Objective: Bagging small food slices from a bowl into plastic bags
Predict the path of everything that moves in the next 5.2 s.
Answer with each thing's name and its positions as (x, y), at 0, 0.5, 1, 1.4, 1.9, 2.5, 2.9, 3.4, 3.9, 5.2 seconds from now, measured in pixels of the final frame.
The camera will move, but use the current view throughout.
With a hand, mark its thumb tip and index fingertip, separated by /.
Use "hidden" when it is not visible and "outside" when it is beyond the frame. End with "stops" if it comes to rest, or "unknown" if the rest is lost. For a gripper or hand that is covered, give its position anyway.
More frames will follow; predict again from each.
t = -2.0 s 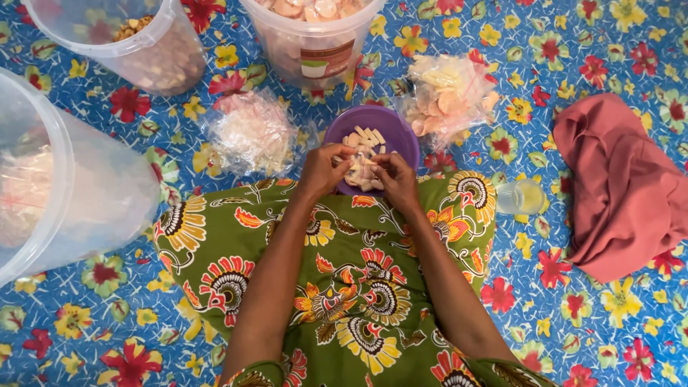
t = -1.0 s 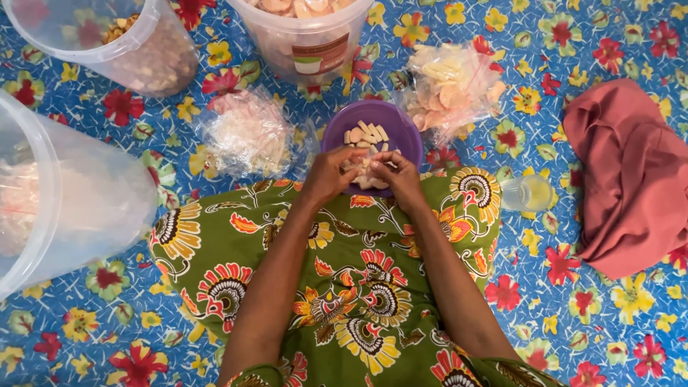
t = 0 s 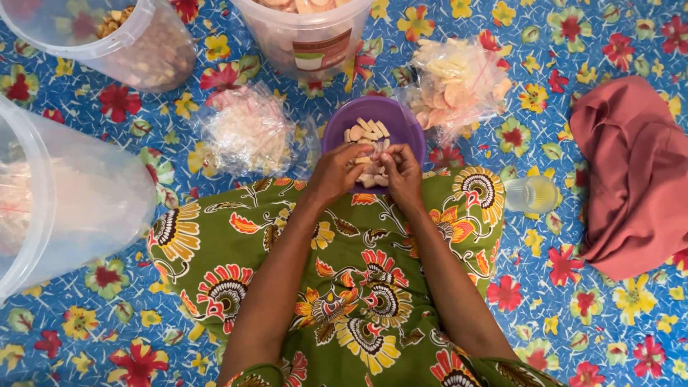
small clear plastic bag: (372, 164) (348, 152) (346, 151) (362, 168) (369, 186) (375, 202) (381, 201) (391, 201) (383, 159) (390, 170)
pinch of pale food slices: hidden hidden (359, 151) (370, 155) (379, 180) (382, 203) (378, 205) hidden hidden hidden
left hand: (366, 170)/(374, 149) (343, 146)/(342, 130) (342, 149)/(342, 134) (353, 167)/(354, 150) (354, 190)/(353, 172) (367, 209)/(361, 195) (379, 209)/(373, 194) (392, 204)/(384, 185) (377, 156)/(380, 138) (390, 172)/(389, 154)
right hand: (383, 153)/(384, 149) (365, 165)/(362, 156) (355, 166)/(357, 160) (380, 170)/(375, 157) (389, 182)/(381, 174) (394, 199)/(387, 193) (399, 199)/(392, 191) (404, 192)/(402, 184) (395, 147)/(393, 139) (405, 165)/(405, 161)

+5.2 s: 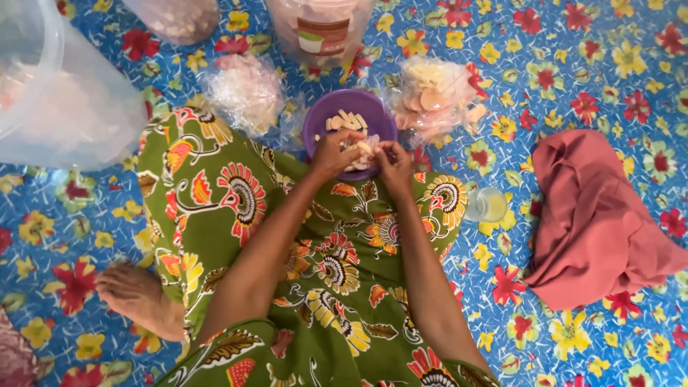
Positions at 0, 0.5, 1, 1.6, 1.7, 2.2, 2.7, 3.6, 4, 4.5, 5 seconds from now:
small clear plastic bag: (362, 152) (359, 145) (354, 141) (348, 140) (349, 142) (345, 151) (341, 154) (346, 144) (350, 104) (432, 64) hidden
left hand: (362, 153)/(364, 136) (348, 148)/(360, 131) (346, 144)/(354, 115) (347, 142)/(351, 117) (349, 143)/(353, 126) (349, 145)/(350, 139) (352, 145)/(354, 142) (348, 128)/(345, 137) (322, 94)/(326, 94) (309, 89)/(314, 86) (234, 70)/(233, 61)
right hand: (376, 149)/(377, 146) (371, 146)/(376, 142) (369, 142)/(374, 139) (356, 150)/(375, 127) (356, 153)/(373, 129) (356, 153)/(371, 138) (348, 147)/(349, 144) (351, 150)/(355, 156) (366, 117)/(365, 124) (447, 93)/(459, 85) (386, 149)/(388, 140)

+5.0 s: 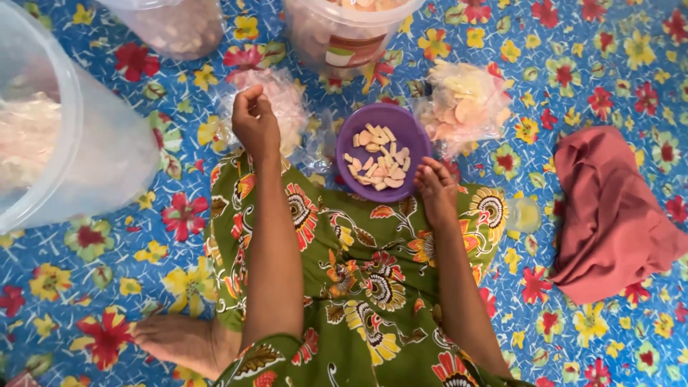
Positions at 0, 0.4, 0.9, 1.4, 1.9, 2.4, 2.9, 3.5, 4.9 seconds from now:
small clear plastic bag: hidden hidden (324, 137) (392, 169) (394, 170) (399, 170) (399, 167) (401, 177) (399, 175)
left hand: (263, 98)/(262, 89) (316, 139)/(330, 109) (328, 125)/(323, 126) (383, 170)/(382, 162) (382, 157)/(380, 148) (389, 156)/(394, 146) (394, 149)/(396, 144) (405, 173)/(400, 170) (387, 170)/(396, 163)
right hand: (426, 170)/(425, 159) (426, 172)/(424, 161) (427, 175)/(426, 163) (423, 175)/(413, 169) (410, 176)/(408, 175) (411, 174)/(411, 173) (410, 171)/(410, 173) (400, 178)/(404, 177) (408, 184)/(408, 184)

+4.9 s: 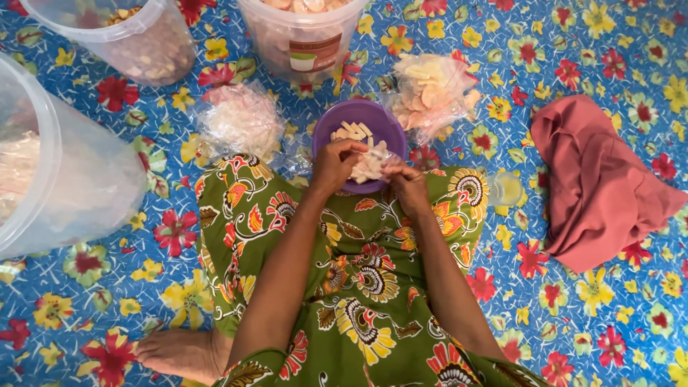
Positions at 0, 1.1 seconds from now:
left hand: (363, 158)/(369, 150) (379, 164)/(379, 146)

